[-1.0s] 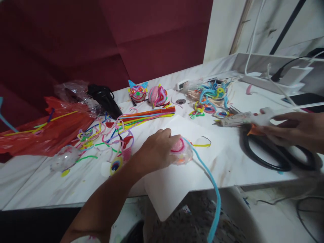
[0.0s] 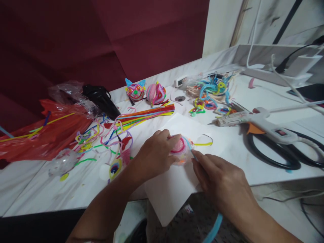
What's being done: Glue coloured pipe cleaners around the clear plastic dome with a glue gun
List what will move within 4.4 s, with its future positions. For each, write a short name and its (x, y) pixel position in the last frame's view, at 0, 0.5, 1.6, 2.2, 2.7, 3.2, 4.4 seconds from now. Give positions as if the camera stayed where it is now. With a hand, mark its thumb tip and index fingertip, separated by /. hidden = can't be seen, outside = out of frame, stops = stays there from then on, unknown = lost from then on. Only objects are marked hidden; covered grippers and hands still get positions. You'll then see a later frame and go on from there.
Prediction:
light blue pipe cleaner: (215, 226) (194, 208) (177, 199) (168, 184) (186, 147) (187, 147) (186, 151)
left hand: (176, 156)/(180, 141) (179, 156)/(181, 141) (186, 158)/(178, 144) (181, 157)/(178, 144) (180, 155)/(178, 142) (181, 156)/(179, 143) (174, 157)/(177, 145)
right hand: (197, 163)/(192, 154) (189, 165)/(183, 159) (181, 165)/(184, 157) (193, 160)/(191, 154) (192, 150)/(187, 143) (194, 146)/(186, 139) (190, 149)/(186, 136)

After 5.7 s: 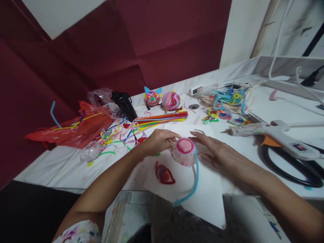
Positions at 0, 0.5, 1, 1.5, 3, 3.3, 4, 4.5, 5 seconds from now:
light blue pipe cleaner: (196, 181) (190, 178) (195, 180) (196, 181) (179, 168) (176, 164) (172, 163) (171, 161) (170, 164)
left hand: (176, 146)/(182, 140) (178, 149)/(185, 139) (176, 150)/(190, 139) (175, 151)/(190, 140) (176, 151)/(190, 141) (177, 151)/(190, 140) stops
right hand: (199, 153)/(191, 132) (196, 150)/(188, 131) (198, 150)/(191, 136) (200, 151)/(193, 149) (199, 168)/(191, 160) (197, 166)/(188, 159) (195, 160)/(189, 158) (194, 155)/(192, 157) (189, 149)/(191, 138)

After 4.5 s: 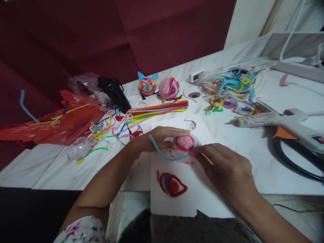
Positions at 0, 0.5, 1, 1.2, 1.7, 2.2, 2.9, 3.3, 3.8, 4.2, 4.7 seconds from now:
light blue pipe cleaner: (171, 159) (169, 161) (169, 158) (170, 158) (172, 164) (176, 168) (191, 172) (189, 172) (186, 170) (191, 168) (201, 163)
white card sheet with pipe cleaner eye: (188, 174) (188, 174) (188, 174) (188, 174) (188, 174) (192, 177) (198, 180) (193, 178) (193, 178) (198, 174) (202, 174)
left hand: (179, 150)/(192, 134) (180, 149)/(192, 135) (180, 148)/(192, 134) (181, 148)/(192, 134) (179, 148)/(191, 134) (183, 149)/(188, 128) (188, 155)/(188, 130) (143, 159)/(147, 143) (167, 160)/(171, 137) (184, 154)/(185, 134) (193, 152)/(198, 133)
right hand: (198, 152)/(196, 154) (192, 144)/(194, 132) (194, 147)/(198, 136) (194, 149)/(201, 134) (195, 154)/(201, 135) (197, 150)/(198, 127) (201, 148)/(195, 126) (198, 151)/(194, 128) (195, 149)/(190, 128) (198, 142)/(190, 125) (200, 141)/(194, 126)

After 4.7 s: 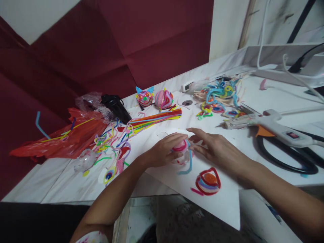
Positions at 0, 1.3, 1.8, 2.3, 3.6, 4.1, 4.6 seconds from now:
white hot glue gun: (267, 123) (272, 122) (266, 135) (257, 153) hidden hidden (232, 153)
light blue pipe cleaner: (191, 164) (205, 152) stops
white card sheet with pipe cleaner eye: (195, 174) (188, 167) stops
left hand: (186, 155)/(190, 137) (181, 150)/(183, 134) (181, 152)/(183, 133) (184, 154)/(182, 131) (183, 154)/(181, 129) stops
right hand: (192, 144)/(186, 131) (278, 127)/(277, 124) unknown

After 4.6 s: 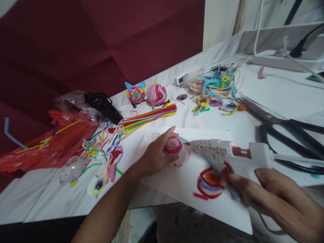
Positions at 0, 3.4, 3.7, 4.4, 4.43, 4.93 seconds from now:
white hot glue gun: (240, 159) (282, 109) (281, 111) (276, 115) stops
light blue pipe cleaner: (213, 166) (213, 166) (213, 166) (203, 159) (203, 159) (201, 181)
right hand: (233, 174)/(256, 201) (279, 106)/(281, 126) unknown

